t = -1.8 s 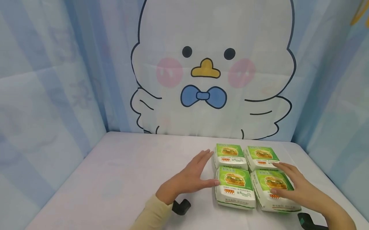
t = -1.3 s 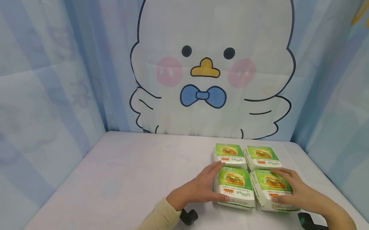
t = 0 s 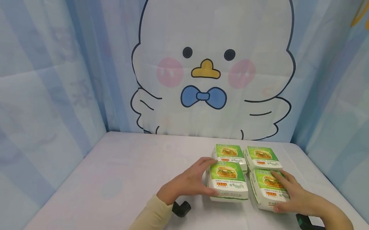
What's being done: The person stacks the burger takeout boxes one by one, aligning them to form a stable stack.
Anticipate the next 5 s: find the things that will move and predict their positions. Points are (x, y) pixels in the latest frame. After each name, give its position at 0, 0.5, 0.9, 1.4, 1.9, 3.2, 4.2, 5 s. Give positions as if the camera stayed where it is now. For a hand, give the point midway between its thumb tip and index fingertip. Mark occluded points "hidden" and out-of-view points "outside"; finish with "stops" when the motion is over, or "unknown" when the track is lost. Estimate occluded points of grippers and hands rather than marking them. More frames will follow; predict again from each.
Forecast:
green and white burger box: (227, 181) (220, 174) (218, 172) (208, 166) (198, 170) (198, 180) (199, 189) (199, 189)
green and white burger box: (272, 190) (271, 190) (272, 188) (271, 185) (270, 181) (239, 171) (211, 169) (201, 168)
left hand: (220, 176) (213, 170) (209, 168) (199, 163) (191, 165) (192, 172) (190, 169) (189, 162)
right hand: (272, 185) (269, 184) (269, 181) (268, 177) (267, 173) (237, 166) (212, 167) (207, 170)

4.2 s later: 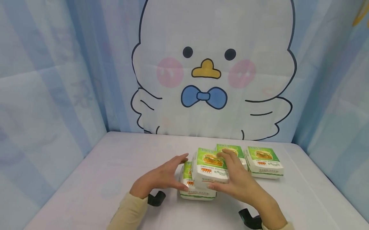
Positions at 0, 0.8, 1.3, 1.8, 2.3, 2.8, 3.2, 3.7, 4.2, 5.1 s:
green and white burger box: (211, 169) (201, 169) stops
green and white burger box: (264, 162) (264, 162) (264, 162) (264, 162) (264, 162) (264, 162) (264, 162) (265, 164) (268, 170) (269, 175)
right hand: (212, 168) (207, 171) (207, 170) (219, 163) (242, 156) (255, 153) (256, 159) (254, 168) (260, 167) (268, 170)

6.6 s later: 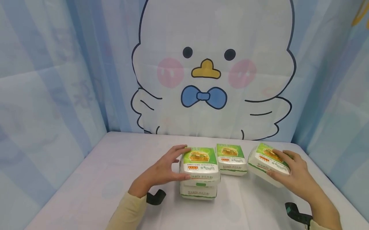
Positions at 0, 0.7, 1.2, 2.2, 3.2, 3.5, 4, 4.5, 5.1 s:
green and white burger box: (269, 164) (252, 155) (239, 151) (211, 149) (203, 152) stops
left hand: (193, 162) (192, 162) (192, 160) (191, 158) (190, 159) (189, 157) (188, 154) (188, 151) unknown
right hand: (269, 159) (251, 152) (240, 149) (212, 149) (205, 152) (206, 152) (207, 152) (207, 150) (234, 147)

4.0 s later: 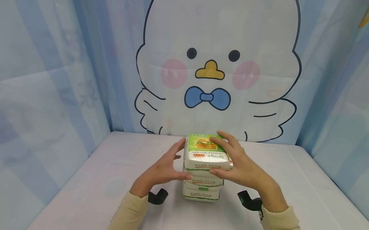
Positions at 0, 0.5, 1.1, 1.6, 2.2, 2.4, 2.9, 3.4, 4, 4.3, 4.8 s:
green and white burger box: (232, 164) (232, 164) (232, 164) (232, 164) (233, 164) (234, 167) (240, 170) (242, 170) (243, 170) (244, 166) (247, 157)
right hand: (211, 154) (211, 151) (238, 148) (235, 158) (235, 168) (235, 165) (239, 168) (238, 168) (240, 169) (241, 166) (245, 158)

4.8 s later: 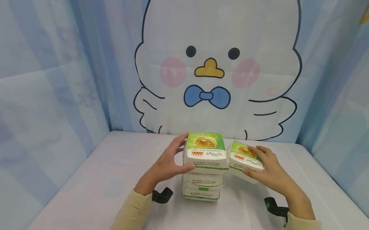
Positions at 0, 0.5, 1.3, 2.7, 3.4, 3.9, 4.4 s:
green and white burger box: (246, 161) (249, 154) (252, 141) (227, 129) (213, 131) (208, 132) (210, 131)
right hand: (245, 157) (248, 150) (253, 137) (230, 127) (215, 129) (213, 129) (216, 126)

